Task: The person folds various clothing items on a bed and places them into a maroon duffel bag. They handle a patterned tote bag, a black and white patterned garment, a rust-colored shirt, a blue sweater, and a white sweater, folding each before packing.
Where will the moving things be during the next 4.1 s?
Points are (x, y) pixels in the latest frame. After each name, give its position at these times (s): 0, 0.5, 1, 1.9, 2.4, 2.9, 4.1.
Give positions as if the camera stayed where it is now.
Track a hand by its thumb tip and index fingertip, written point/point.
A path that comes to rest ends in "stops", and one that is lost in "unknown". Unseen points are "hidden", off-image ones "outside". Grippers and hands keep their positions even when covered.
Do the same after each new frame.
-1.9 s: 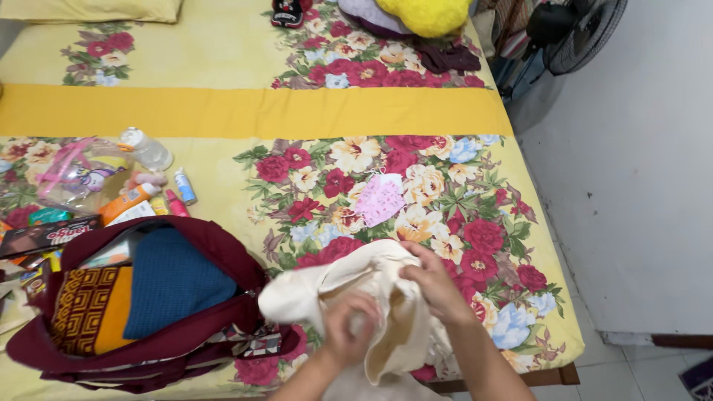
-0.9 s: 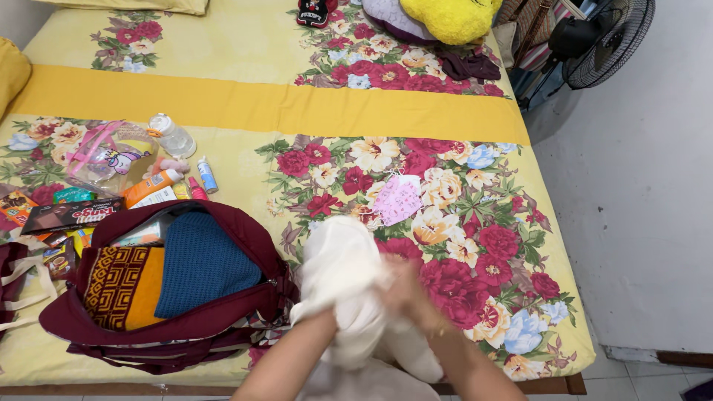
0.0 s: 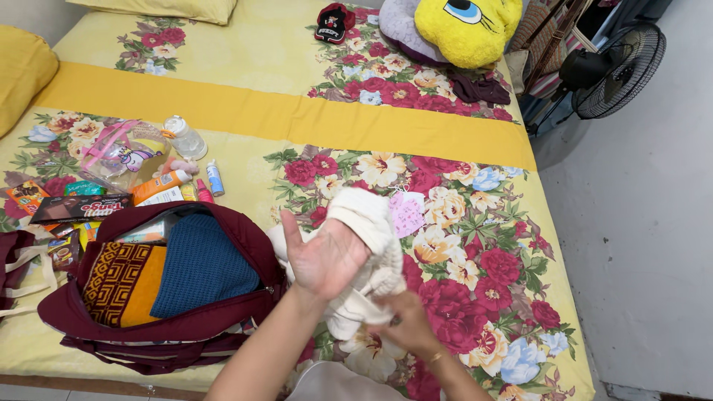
white quilted sweater: (368, 267) (383, 288) (407, 289) (368, 276) (369, 300) stops
left hand: (275, 209)/(368, 186) (365, 270)/(368, 245) (395, 289)/(396, 271) (340, 243)/(360, 243) (364, 263)/(375, 261) (403, 332)/(405, 304) (369, 285)/(390, 285)
right hand: (376, 322)/(385, 296) (420, 247)/(410, 249) (439, 252)/(425, 254) (441, 314)/(435, 296) (408, 279)/(409, 272) (358, 301)/(352, 294) (376, 308)/(393, 270)

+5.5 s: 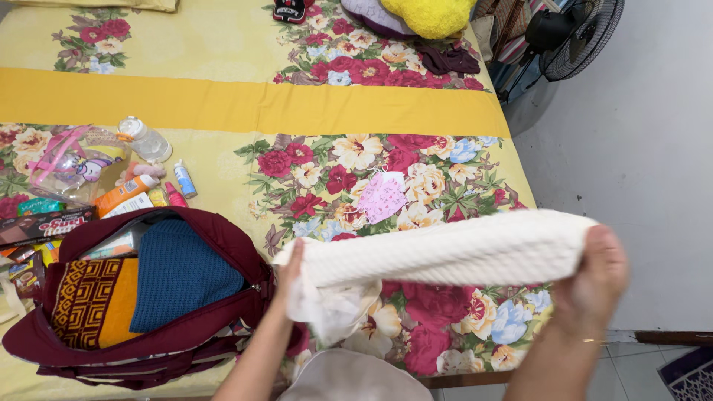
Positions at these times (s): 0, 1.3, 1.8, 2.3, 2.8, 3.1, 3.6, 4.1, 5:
white quilted sweater: (384, 267) (311, 279) (370, 248) (354, 275) (368, 273) (365, 280) (367, 285) (360, 281) (367, 286)
left hand: (304, 244)/(317, 247) (258, 243)/(295, 241) (345, 297)/(342, 256) (321, 231)/(346, 228) (387, 288)/(387, 253) (363, 277)/(363, 255) (378, 296)/(381, 264) (388, 295)/(378, 264) (373, 308)/(377, 262)
right hand: (591, 237)/(567, 233) (590, 265)/(553, 260) (431, 244)/(425, 231) (375, 303)/(381, 262) (353, 283)/(347, 271) (397, 270)/(388, 262) (396, 291)/(397, 276) (412, 265)/(398, 257) (386, 258)/(381, 265)

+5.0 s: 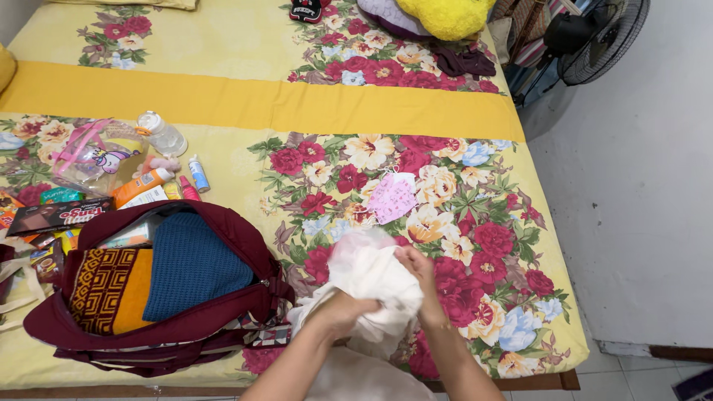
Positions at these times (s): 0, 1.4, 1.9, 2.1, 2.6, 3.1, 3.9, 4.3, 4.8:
white quilted sweater: (373, 284) (365, 291) (369, 290) (375, 300) (359, 280) (375, 279) (341, 278) (360, 299) (360, 295)
left hand: (379, 305)/(383, 260) (360, 296)/(382, 262) (383, 310)/(386, 276) (370, 302)/(374, 261) (366, 291)/(382, 277) (328, 270)/(335, 264) (272, 244)/(266, 241) (383, 304)/(384, 289) (351, 280)/(365, 269)
right hand: (392, 256)/(387, 263) (380, 233)/(373, 247) (395, 241)/(395, 243) (359, 261)/(358, 264) (405, 266)/(407, 261) (516, 236)/(509, 221) (526, 307)/(528, 270) (431, 309)/(434, 286) (397, 323)/(393, 287)

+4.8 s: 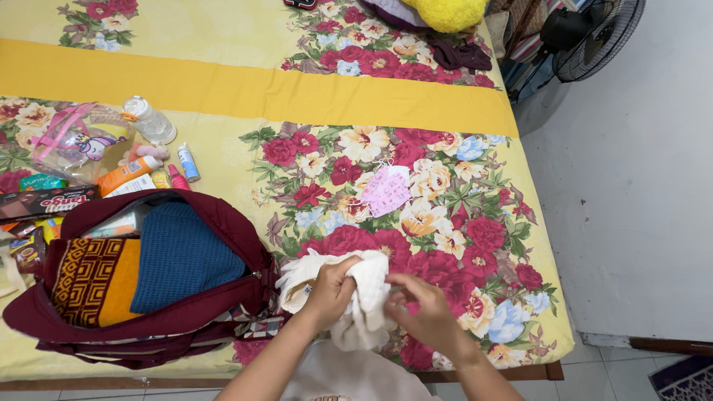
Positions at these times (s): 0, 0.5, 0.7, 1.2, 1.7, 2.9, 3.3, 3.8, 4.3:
white quilted sweater: (359, 292) (383, 284) (380, 292) (411, 315) (377, 277) (416, 231) (340, 255) (349, 247) (375, 188)
left hand: (350, 277)/(364, 266) (383, 266)/(393, 251) (381, 285)/(377, 259) (323, 272)/(319, 265) (305, 222)/(311, 205) (361, 272)/(366, 272) (290, 305)/(291, 307) (287, 270)/(294, 272) (257, 164)/(273, 162)
right hand: (396, 320)/(392, 284) (388, 288)/(393, 238) (424, 263)/(420, 238) (496, 341)/(495, 324) (475, 292)/(483, 286) (412, 139)/(402, 129) (395, 263)/(401, 252) (440, 249)/(431, 244) (494, 192)/(482, 177)

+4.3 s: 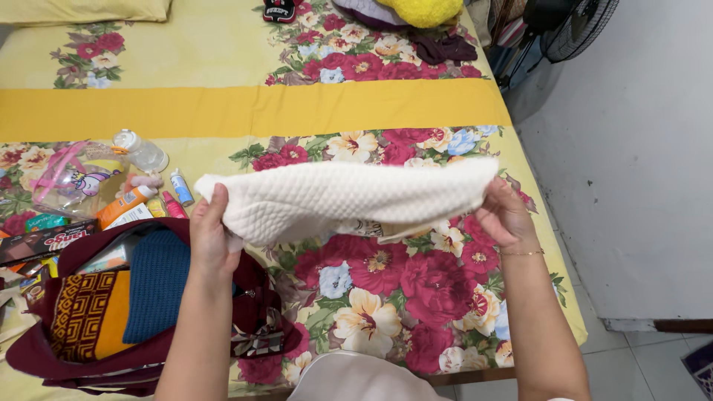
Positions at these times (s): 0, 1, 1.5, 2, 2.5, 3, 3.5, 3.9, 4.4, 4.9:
white quilted sweater: (345, 198) (269, 269) (260, 298) (274, 262) (315, 256) (301, 256) (322, 250) (359, 211) (362, 219) (371, 105)
left hand: (219, 187)/(237, 182) (162, 222)/(201, 214) (198, 258)/(225, 243) (82, 253)/(126, 234) (155, 224)/(191, 214) (172, 209)/(204, 205) (186, 195)/(221, 195) (229, 191)/(241, 189) (226, 139)/(233, 136) (236, 101)/(237, 85)
right hand: (474, 190)/(462, 174) (335, 258)/(327, 248) (292, 286)/(294, 261) (425, 229)/(410, 227) (488, 227)/(430, 231) (452, 238)/(413, 242) (481, 208)/(464, 202) (531, 172)/(524, 159) (545, 150)/(544, 145) (564, 115)/(559, 110)

